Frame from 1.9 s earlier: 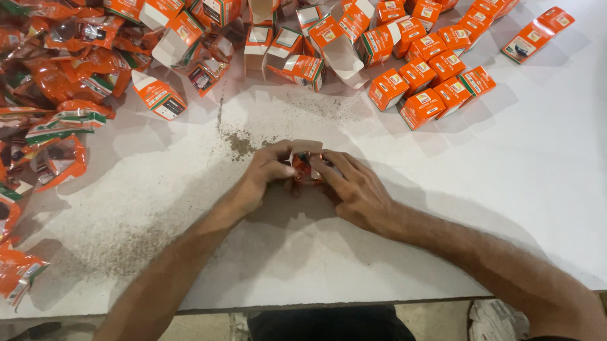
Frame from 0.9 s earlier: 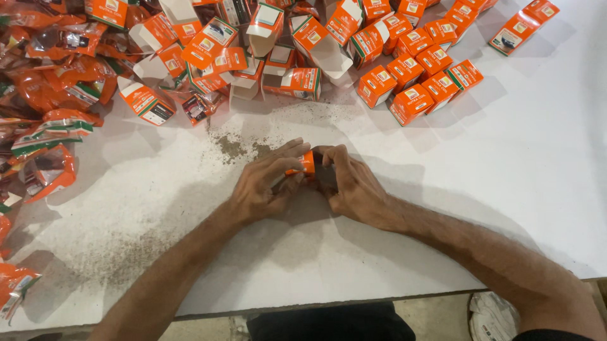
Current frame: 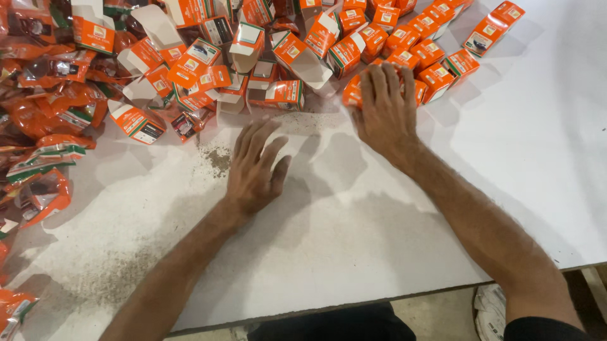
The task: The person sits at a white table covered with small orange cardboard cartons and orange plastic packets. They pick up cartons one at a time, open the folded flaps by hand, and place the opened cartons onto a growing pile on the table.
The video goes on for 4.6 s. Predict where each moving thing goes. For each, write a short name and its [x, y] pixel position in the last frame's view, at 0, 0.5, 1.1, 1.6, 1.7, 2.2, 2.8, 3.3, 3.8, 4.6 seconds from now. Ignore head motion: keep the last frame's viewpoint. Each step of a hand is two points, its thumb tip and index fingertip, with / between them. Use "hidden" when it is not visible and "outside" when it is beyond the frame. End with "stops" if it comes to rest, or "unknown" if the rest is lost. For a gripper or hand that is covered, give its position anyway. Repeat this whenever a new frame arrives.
orange cardboard carton: [358, 91] [374, 83] stops
orange cardboard carton: [277, 94] [322, 142] [291, 176] [314, 174] [313, 174] [306, 171] [300, 170] [292, 170] stops
orange plastic packet: [189, 123] [189, 123] [201, 104] [300, 177] [298, 172] [305, 171] [301, 171] [290, 176] stops
left hand: [285, 158]/[283, 136] [307, 157]/[317, 133] [208, 137]/[207, 111] [301, 190]/[306, 180] [301, 183]/[299, 168] [302, 164]/[305, 152] [300, 172]/[295, 154] [292, 192]/[287, 146] [295, 191]/[286, 142] [278, 185]/[294, 153]
right hand: [352, 106]/[366, 70] [342, 123]/[317, 126] [302, 196]/[297, 157] [316, 190]/[306, 160] [317, 189]/[306, 158] [313, 188]/[306, 160] [309, 195]/[305, 157] [312, 192]/[303, 162] [319, 193]/[306, 157] [310, 194]/[304, 165]

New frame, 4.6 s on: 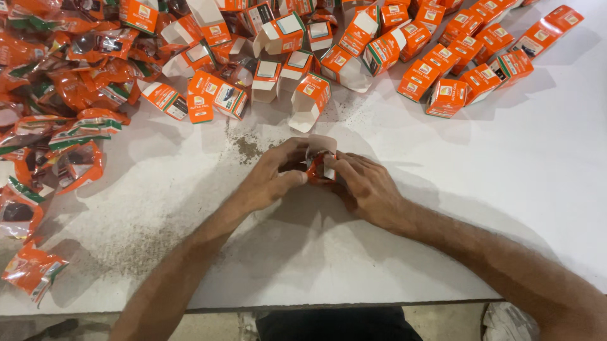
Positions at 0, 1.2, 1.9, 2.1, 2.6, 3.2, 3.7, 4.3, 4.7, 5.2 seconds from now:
orange cardboard carton: [321, 163] [320, 162] [330, 171] [329, 169] [333, 164] [394, 92] stops
orange cardboard carton: [308, 100] [308, 100] [308, 100] [308, 100] [308, 100] [351, 141] [327, 160] [330, 166] [344, 167] [333, 162]
orange plastic packet: hidden [245, 85] [245, 85] [245, 85] [245, 85] [245, 85] [237, 79] [255, 116] [329, 166] [336, 168]
left hand: [303, 178]/[322, 147] [306, 155]/[310, 151] [318, 187]/[328, 166] [324, 180]/[322, 169] [330, 184]/[328, 171] [324, 158]/[331, 145] [251, 109]/[249, 79] [258, 119]/[251, 89] [319, 179]/[327, 169] [327, 165]/[328, 148]
right hand: [332, 190]/[329, 160] [332, 192]/[326, 162] [344, 188]/[347, 160] [343, 190]/[346, 161] [340, 181]/[341, 142] [343, 151]/[362, 103] [327, 180]/[337, 125] [326, 188]/[331, 155] [336, 183]/[331, 152] [335, 185]/[332, 149]

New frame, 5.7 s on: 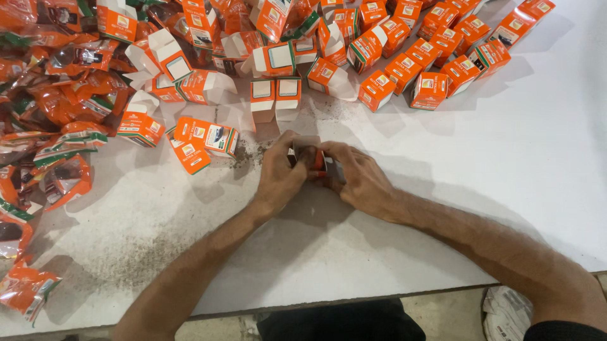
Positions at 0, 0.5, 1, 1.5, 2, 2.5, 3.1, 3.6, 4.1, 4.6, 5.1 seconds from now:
orange cardboard carton: [312, 161] [312, 162] [319, 163] [320, 162] [355, 98] stops
orange cardboard carton: [210, 135] [210, 135] [210, 135] [210, 135] [235, 118] [308, 157] [300, 164] [308, 155] [327, 163] [323, 162] [305, 157]
orange cardboard carton: [192, 155] [192, 155] [192, 155] [192, 155] [175, 139] [161, 124] [153, 134] stops
orange plastic packet: hidden hidden hidden hidden hidden hidden hidden [238, 71] [305, 165] [309, 165] [308, 160]
left hand: [310, 152]/[312, 148] [305, 155]/[305, 154] [316, 178]/[318, 158] [314, 185]/[314, 176] [238, 146]/[228, 116] [235, 105]/[216, 80] [262, 23]/outside [265, 80]/[238, 70] [316, 184]/[307, 152] [316, 171]/[305, 143] [301, 155]/[301, 141]
right hand: [326, 183]/[320, 144] [328, 183]/[316, 156] [331, 176]/[338, 147] [327, 178]/[330, 139] [313, 173]/[309, 141] [315, 179]/[309, 136] [321, 182]/[299, 146] [314, 177]/[312, 142] [324, 179]/[311, 146] [326, 176]/[311, 144] [321, 183]/[315, 137]

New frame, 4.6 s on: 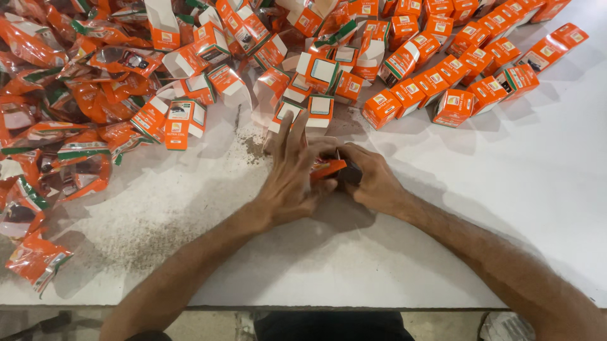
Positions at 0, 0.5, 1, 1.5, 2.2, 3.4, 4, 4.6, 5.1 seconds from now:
orange cardboard carton: [341, 168] [323, 162] [319, 163] [326, 166] [341, 170] [370, 115] stops
orange cardboard carton: [286, 116] [286, 116] [286, 116] [286, 116] [286, 116] [318, 173] [344, 179] [336, 176] [327, 164]
orange cardboard carton: [181, 124] [181, 124] [181, 124] [181, 124] [181, 124] [222, 125] [229, 160] stops
orange plastic packet: hidden hidden hidden hidden hidden hidden [323, 181] [330, 177] [330, 166]
left hand: [333, 176]/[326, 147] [319, 159]/[320, 145] [302, 168]/[319, 153] [322, 178]/[328, 152] [317, 193]/[330, 177] [193, 127]/[173, 105] [313, 194]/[307, 190] [327, 181]/[327, 163] [329, 165]/[321, 142]
right hand: [341, 183]/[330, 150] [335, 189]/[335, 143] [339, 190]/[324, 160] [344, 192]/[339, 163] [340, 186]/[335, 145] [321, 192]/[324, 151] [336, 192]/[328, 159] [342, 194]/[333, 157] [343, 184]/[341, 152]

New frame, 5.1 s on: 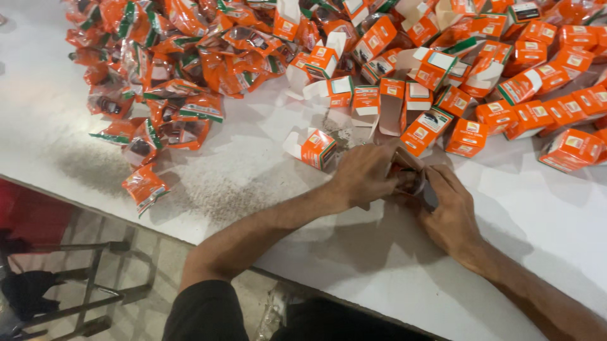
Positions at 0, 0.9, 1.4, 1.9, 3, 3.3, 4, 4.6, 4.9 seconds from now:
orange cardboard carton: [410, 176] [406, 180] [413, 181] [412, 184] [466, 146] [492, 132] [513, 132] stops
orange cardboard carton: [424, 131] [424, 131] [424, 131] [424, 131] [468, 100] [435, 83] [440, 163] [421, 173] [431, 181]
orange plastic packet: hidden hidden hidden hidden hidden hidden hidden [350, 58] [420, 161]
left hand: [406, 178]/[404, 153] [395, 173]/[402, 153] [395, 197]/[404, 177] [394, 201]/[399, 187] [439, 129]/[456, 88] [439, 102]/[437, 64] [351, 64]/[354, 25] [357, 61]/[363, 40] [409, 165]/[410, 149]
right hand: [413, 201]/[421, 169] [405, 200]/[412, 174] [408, 202]/[427, 171] [401, 209]/[417, 161] [451, 162]/[477, 125] [470, 148]/[507, 115] [421, 182]/[439, 149] [407, 197]/[420, 164] [412, 202]/[418, 177]

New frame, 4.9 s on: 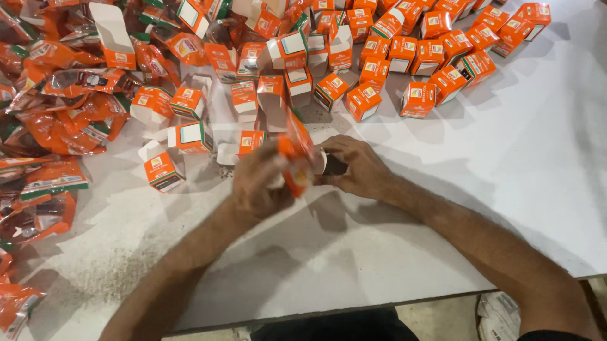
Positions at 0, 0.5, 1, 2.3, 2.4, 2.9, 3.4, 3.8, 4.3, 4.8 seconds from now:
orange cardboard carton: [324, 162] [312, 158] [310, 158] [314, 158] [316, 158] [326, 135] [367, 101] stops
orange cardboard carton: [245, 146] [245, 146] [245, 146] [245, 146] [245, 146] [279, 134] [304, 149] [312, 159] [299, 172] [320, 172]
orange plastic packet: [298, 153] [312, 161] [311, 160] hidden hidden hidden hidden hidden hidden hidden
orange plastic packet: hidden hidden hidden hidden hidden hidden hidden hidden [125, 108] [295, 177]
left hand: [294, 159]/[280, 147] [305, 172]/[309, 155] [306, 153]/[306, 143] [308, 167]/[306, 157] [308, 171]/[307, 161] [296, 163]/[291, 150] [302, 161]/[287, 144] [159, 96]/[150, 82] [153, 112]/[135, 86] [289, 186]/[288, 172]
right hand: [320, 185]/[316, 161] [323, 185]/[318, 146] [320, 179]/[323, 142] [321, 177]/[326, 150] [321, 177]/[327, 148] [327, 150]/[328, 113] [317, 177]/[314, 139] [313, 178]/[313, 146] [315, 187]/[304, 153] [320, 189]/[314, 156]

